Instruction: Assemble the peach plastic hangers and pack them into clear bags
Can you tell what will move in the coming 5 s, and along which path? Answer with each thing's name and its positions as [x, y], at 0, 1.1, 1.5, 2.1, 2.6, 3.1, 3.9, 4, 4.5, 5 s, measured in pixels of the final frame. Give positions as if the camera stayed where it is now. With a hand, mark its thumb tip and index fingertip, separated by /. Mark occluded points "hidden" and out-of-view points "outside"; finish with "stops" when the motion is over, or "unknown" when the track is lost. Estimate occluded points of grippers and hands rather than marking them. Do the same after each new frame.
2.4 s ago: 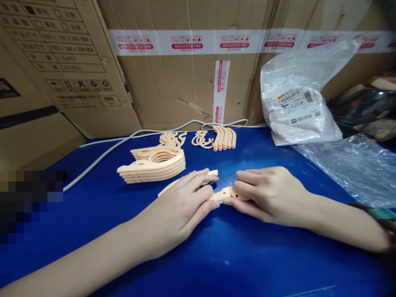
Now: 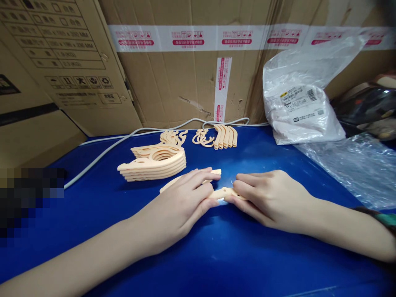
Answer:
peach folding hanger: [220, 194] [220, 191] [220, 193] [220, 195] [221, 196] [223, 199] [212, 227] [212, 226] [212, 224] [212, 234]
left hand: [214, 200]/[221, 197] [215, 199]/[221, 195] [214, 200]/[221, 196] [216, 203]/[221, 196] [217, 204]/[223, 197] [219, 207]/[222, 204] [217, 201]/[221, 185] [217, 200]/[221, 183] [214, 198]/[219, 185] [213, 196]/[218, 189]
right hand: [232, 196]/[243, 202] [227, 194]/[244, 207] [231, 195]/[242, 200] [232, 198]/[243, 200] [231, 198]/[245, 203] [232, 202]/[250, 208] [263, 286]/[254, 224] [252, 267]/[247, 220] [231, 206]/[246, 197] [244, 291]/[240, 253]

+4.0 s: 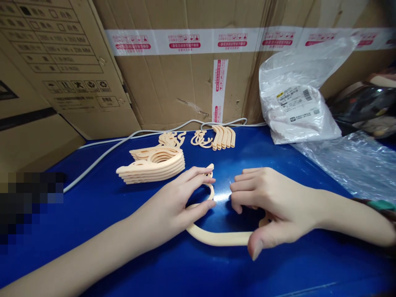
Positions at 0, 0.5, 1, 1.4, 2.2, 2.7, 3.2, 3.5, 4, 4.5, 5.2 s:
peach folding hanger: [209, 227] [209, 224] [210, 234] [209, 229] [214, 205] [214, 202] [221, 202] [226, 203] [216, 203] [192, 159] [150, 152]
left hand: [214, 201]/[218, 184] [212, 199]/[217, 185] [211, 196]/[216, 190] [212, 197]/[217, 194] [213, 200]/[221, 191] [195, 196]/[221, 185] [201, 192]/[220, 177] [209, 210]/[221, 177] [223, 234]/[214, 170] [192, 182]/[190, 129] [150, 162]/[153, 130]
right hand: [247, 265]/[244, 219] [228, 206]/[243, 197] [241, 289]/[237, 253] [243, 253]/[228, 250] [236, 206]/[232, 210] [235, 187]/[231, 195] [233, 187]/[236, 190] [227, 199]/[228, 190] [227, 203]/[224, 182] [233, 162]/[234, 161] [225, 193]/[216, 176]

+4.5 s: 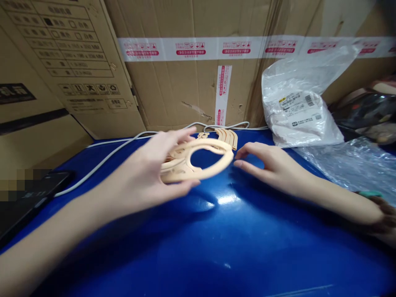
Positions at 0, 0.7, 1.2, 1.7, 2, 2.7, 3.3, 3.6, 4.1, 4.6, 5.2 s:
peach folding hanger: [198, 159] [158, 152] [159, 154] [160, 154] [160, 154] [157, 156] stops
left hand: [197, 181]/[196, 132] [158, 161]/[161, 132] [161, 162]/[163, 134] [160, 164]/[162, 134] [160, 163]/[161, 134] [179, 154]/[182, 129] [211, 212]/[217, 184] unknown
right hand: [236, 164]/[236, 163] [228, 193]/[219, 177] stops

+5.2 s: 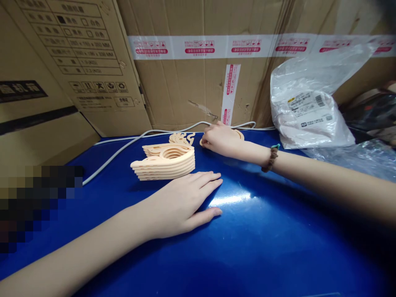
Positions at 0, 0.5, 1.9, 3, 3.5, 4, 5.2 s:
peach hanger hook: [203, 143] [208, 155] [231, 198] [233, 199] [248, 210] hidden [241, 154]
peach hanger arm: [241, 139] [241, 139] [241, 139] [247, 155] [243, 180] [250, 164] [239, 186]
peach hanger arm: [246, 138] [246, 138] [246, 138] [252, 154] [248, 171] [242, 161] [243, 190]
left hand: [221, 214]/[223, 184] [222, 213]/[223, 185] [223, 207]/[233, 188] [225, 198]/[226, 204] [237, 211]/[236, 211] [243, 224]/[256, 184] [239, 219]/[244, 203]
right hand: [205, 141]/[207, 144] [215, 162]/[215, 166] [250, 147]/[240, 143] [246, 180]/[250, 183] [249, 183]/[228, 171] [251, 158]/[248, 162] [240, 165]/[251, 177]

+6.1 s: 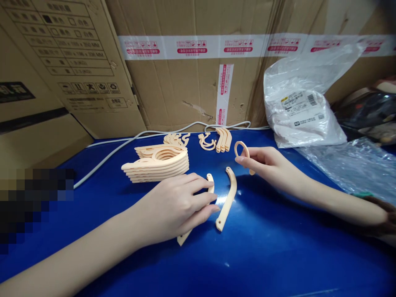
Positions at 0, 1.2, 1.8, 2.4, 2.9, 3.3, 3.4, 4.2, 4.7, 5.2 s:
peach hanger hook: [244, 153] [237, 157] [237, 152] [230, 170] stops
peach hanger arm: [201, 206] [210, 185] [208, 189] [204, 196] [203, 198] [193, 196] [193, 196] [190, 197] [192, 194] [194, 192]
peach hanger arm: [230, 196] [235, 172] [227, 167] stops
left hand: [217, 206]/[216, 202] [213, 193]/[214, 192] [213, 197]/[207, 195] [211, 199]/[202, 202] [207, 197]/[200, 204] [206, 197]/[203, 203] [206, 197]/[203, 204] [209, 199]/[202, 207] [213, 197]/[207, 204] [216, 195]/[213, 198]
right hand: [234, 159]/[248, 171] [237, 171]/[245, 173] [239, 153]/[241, 176] [223, 177]/[221, 170] [224, 172]/[220, 160] [225, 172]/[220, 159] [226, 172]/[220, 158] [225, 172]/[219, 159] [225, 174]/[219, 159] [227, 178]/[219, 162]

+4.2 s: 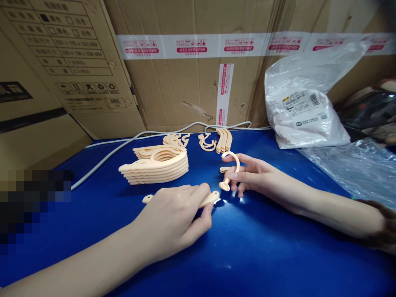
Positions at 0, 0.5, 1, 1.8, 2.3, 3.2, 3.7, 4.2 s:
peach hanger arm: [189, 201] [190, 199] [193, 196] [192, 193] [191, 192] [193, 196] stops
left hand: [208, 203]/[201, 212] [212, 201]/[206, 208] [216, 199]/[212, 203] [217, 203]/[214, 196] [213, 201]/[213, 191] [217, 205]/[211, 200] [219, 208]/[208, 207] [214, 202]/[211, 201]
right hand: [225, 175]/[220, 161] [226, 177]/[219, 161] [227, 181]/[219, 164] [225, 180]/[220, 167] [227, 182]/[222, 167] [227, 182]/[236, 175] [225, 183]/[234, 177] [224, 186]/[233, 178]

